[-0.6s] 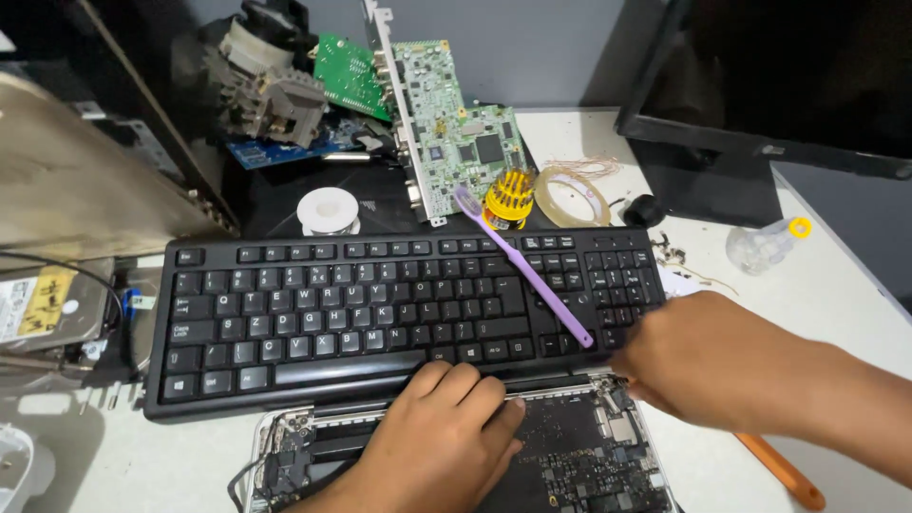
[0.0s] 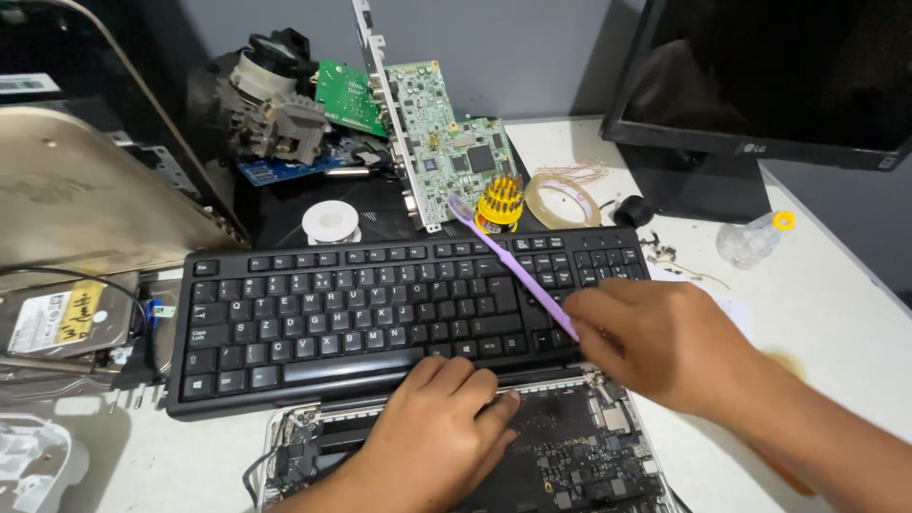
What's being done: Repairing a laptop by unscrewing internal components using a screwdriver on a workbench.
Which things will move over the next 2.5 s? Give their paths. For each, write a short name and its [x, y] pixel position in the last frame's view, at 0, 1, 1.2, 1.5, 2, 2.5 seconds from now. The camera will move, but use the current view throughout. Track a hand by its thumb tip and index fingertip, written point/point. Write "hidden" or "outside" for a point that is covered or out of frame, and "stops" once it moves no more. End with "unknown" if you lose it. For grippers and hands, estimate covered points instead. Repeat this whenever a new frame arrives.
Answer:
small orange and black screwdriver: hidden hidden hidden [660, 350] [738, 265] [732, 263]
right hand: [575, 336]/[573, 321] [589, 361]/[648, 361] [604, 378]/[635, 355] [639, 371]/[658, 369] [695, 302]/[741, 295] [694, 291]/[719, 274]

